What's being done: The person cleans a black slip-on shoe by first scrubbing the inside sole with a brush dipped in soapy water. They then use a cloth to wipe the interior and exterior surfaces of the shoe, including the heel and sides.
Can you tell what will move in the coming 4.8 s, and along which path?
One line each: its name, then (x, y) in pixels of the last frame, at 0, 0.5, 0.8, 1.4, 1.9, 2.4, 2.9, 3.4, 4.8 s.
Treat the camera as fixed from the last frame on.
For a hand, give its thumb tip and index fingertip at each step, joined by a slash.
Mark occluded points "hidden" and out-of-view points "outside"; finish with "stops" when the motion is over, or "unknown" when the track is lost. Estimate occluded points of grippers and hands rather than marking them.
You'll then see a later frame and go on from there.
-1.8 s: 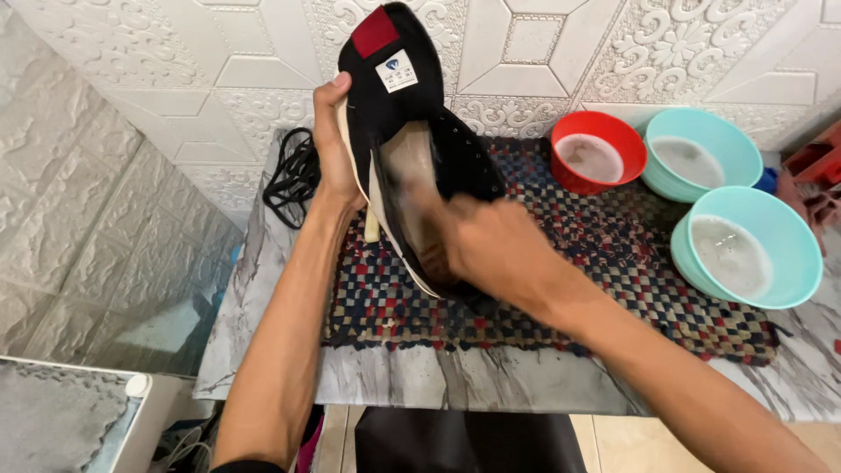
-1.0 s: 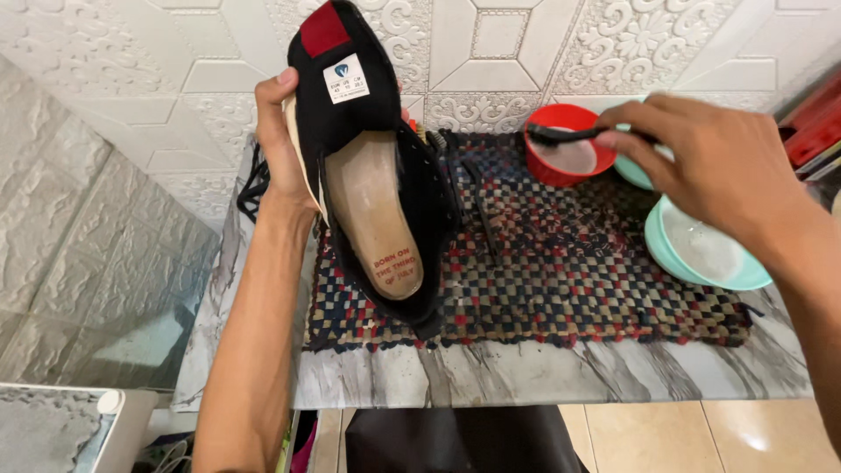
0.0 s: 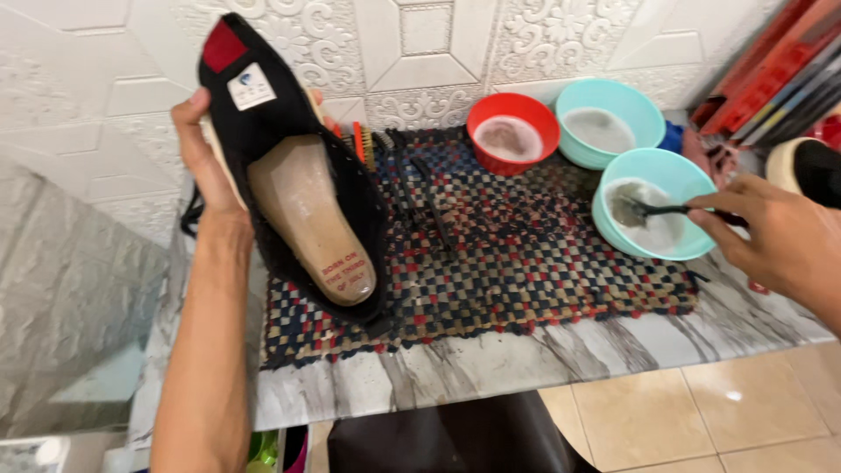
black toothbrush: (690, 210) (421, 206) (320, 166) (332, 221) (327, 184) (346, 151) (349, 142) (357, 165) (365, 149)
left hand: (203, 101)/(262, 70) (205, 97)/(295, 87) (208, 100)/(266, 81) (210, 100)/(264, 96) (208, 103)/(255, 109) (219, 103)/(261, 96) (219, 101)/(278, 84) (218, 101)/(271, 93) (221, 102)/(267, 83)
right hand: (699, 222)/(695, 209) (466, 212)/(423, 211) (348, 203)/(320, 201) (339, 248)/(329, 257) (329, 221)/(315, 228) (327, 187)/(340, 187) (316, 190)/(329, 178) (354, 210)/(343, 200) (350, 207)/(364, 190)

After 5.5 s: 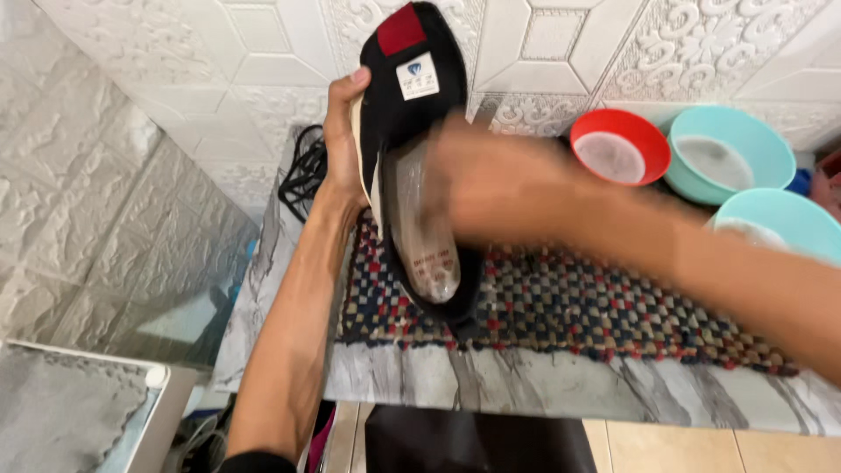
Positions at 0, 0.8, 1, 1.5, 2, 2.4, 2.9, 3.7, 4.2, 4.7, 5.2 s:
black toothbrush: (460, 158) (451, 136) (449, 227) (461, 225) (562, 93) (642, 143) (707, 128) (804, 226) (450, 138) (461, 164) (456, 239)
left hand: (365, 80)/(404, 78) (366, 79)/(410, 73) (359, 82)/(402, 70) (359, 77)/(392, 91) (355, 80)/(394, 80) (357, 78)/(402, 69) (360, 78)/(408, 69) (361, 79)/(410, 64) (351, 80)/(400, 77) (358, 87)/(406, 76) (356, 82)/(399, 71)
right hand: (453, 204)/(437, 216) (424, 188)/(436, 176) (428, 263)/(429, 270) (453, 253)/(442, 263) (533, 116)/(545, 89) (645, 155)/(629, 144) (707, 153)/(715, 141) outside/(835, 228) (436, 170)/(418, 173) (417, 201)/(431, 214) (445, 268)/(442, 270)

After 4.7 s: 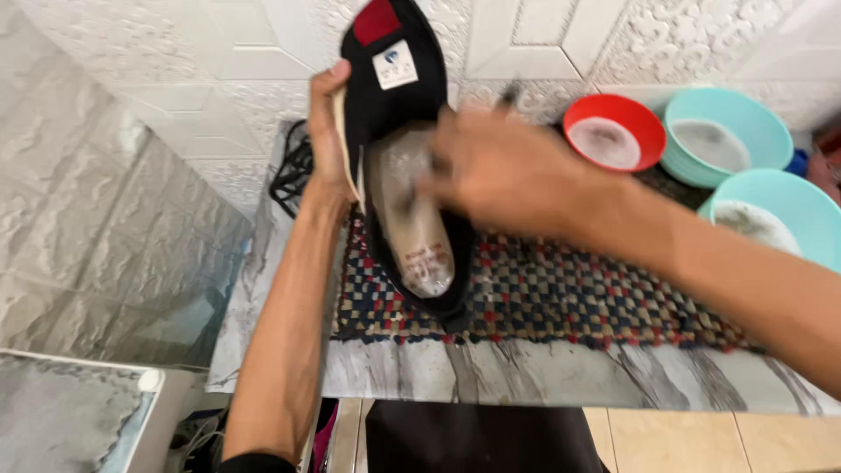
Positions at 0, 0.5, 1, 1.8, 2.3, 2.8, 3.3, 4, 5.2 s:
black toothbrush: (453, 151) (451, 229) (458, 224) (471, 236) (461, 222) (461, 222) (453, 220) (584, 38) (626, 106)
left hand: (343, 75)/(393, 61) (340, 69)/(385, 56) (352, 68)/(403, 60) (353, 66)/(407, 50) (359, 67)/(414, 58) (351, 73)/(404, 55) (360, 66)/(404, 68) (347, 69)/(403, 56) (344, 68)/(410, 52)
right hand: (409, 191)/(424, 204) (441, 258)/(438, 261) (469, 240)/(462, 244) (465, 270)/(458, 272) (463, 266)/(442, 272) (461, 256)/(471, 270) (444, 254)/(430, 262) (584, 60)/(563, 40) (649, 117)/(661, 129)

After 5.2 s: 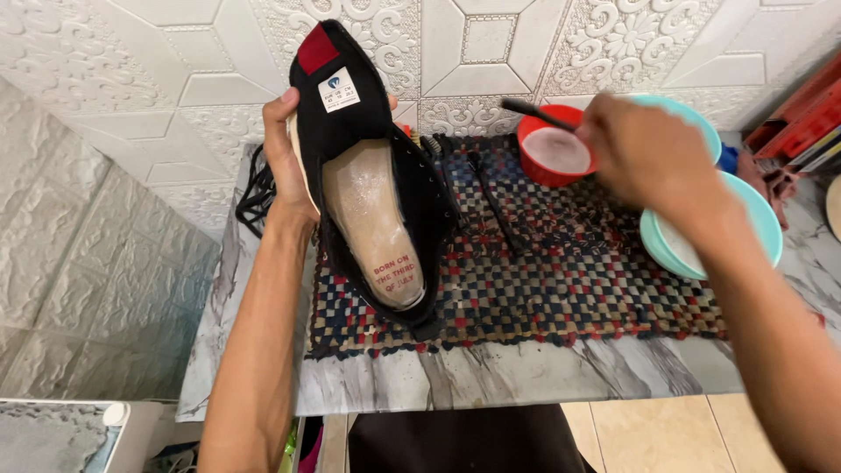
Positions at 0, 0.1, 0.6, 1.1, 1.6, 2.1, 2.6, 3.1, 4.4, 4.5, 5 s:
black toothbrush: (565, 124) (591, 132) (747, 207) (586, 208) (411, 232) (411, 245) (402, 235) (400, 236) (398, 243) (403, 245) (412, 233)
left hand: (298, 98)/(362, 82) (299, 99)/(356, 84) (300, 97)/(362, 83) (302, 96)/(356, 79) (298, 95)/(347, 91) (311, 98)/(359, 84) (310, 95)/(348, 106) (316, 97)/(361, 88) (307, 99)/(345, 96) (312, 100)/(342, 109) (306, 101)/(354, 97)
right hand: (585, 133)/(598, 143) (617, 135)/(620, 148) (763, 211)/(785, 221) (677, 205)/(592, 190) (416, 254)/(396, 259) (393, 264)/(416, 256) (398, 256)/(399, 268) (376, 267)/(405, 251) (387, 253)/(416, 272) (400, 294)/(404, 268) (407, 262)/(437, 254)

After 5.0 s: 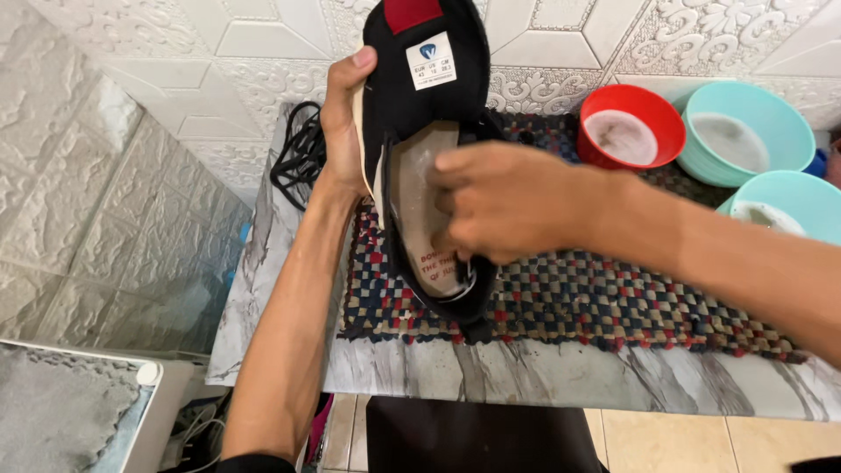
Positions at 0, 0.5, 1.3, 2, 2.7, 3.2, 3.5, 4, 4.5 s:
black toothbrush: (464, 217) (459, 215) (459, 220) (459, 244) (443, 223) (473, 154) (446, 242) (590, 173) (560, 203)
left hand: (369, 57)/(422, 56) (381, 57)/(417, 75) (381, 54)/(411, 74) (377, 61)/(422, 54) (370, 62)/(381, 73) (381, 62)/(394, 79) (369, 60)/(409, 51) (367, 57)/(409, 48) (363, 60)/(405, 26)
right hand: (456, 248)/(489, 242) (442, 267)/(445, 254) (431, 257)/(446, 260) (457, 257)/(455, 267) (461, 253)/(442, 229) (481, 160)/(456, 133) (482, 281)/(452, 249) (575, 188)/(567, 170) (625, 185)/(624, 177)

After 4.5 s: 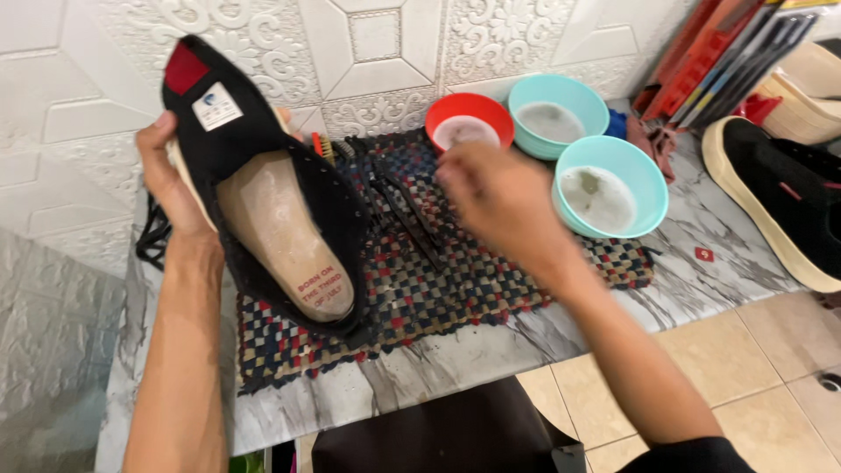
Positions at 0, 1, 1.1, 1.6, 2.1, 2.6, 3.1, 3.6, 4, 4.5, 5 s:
dusty pink cloth: (653, 141) (659, 91) (659, 82) (429, 234) (350, 246) (265, 226) (282, 266) (263, 188) (238, 209) (272, 256) (284, 271)
left hand: (169, 124)/(211, 86) (166, 104)/(223, 90) (164, 110)/(221, 91) (171, 122)/(221, 107) (174, 120)/(227, 105) (184, 123)/(233, 120) (159, 113)/(221, 105) (170, 112)/(222, 110) (141, 122)/(190, 110) (153, 124)/(205, 94) (154, 120)/(213, 88)

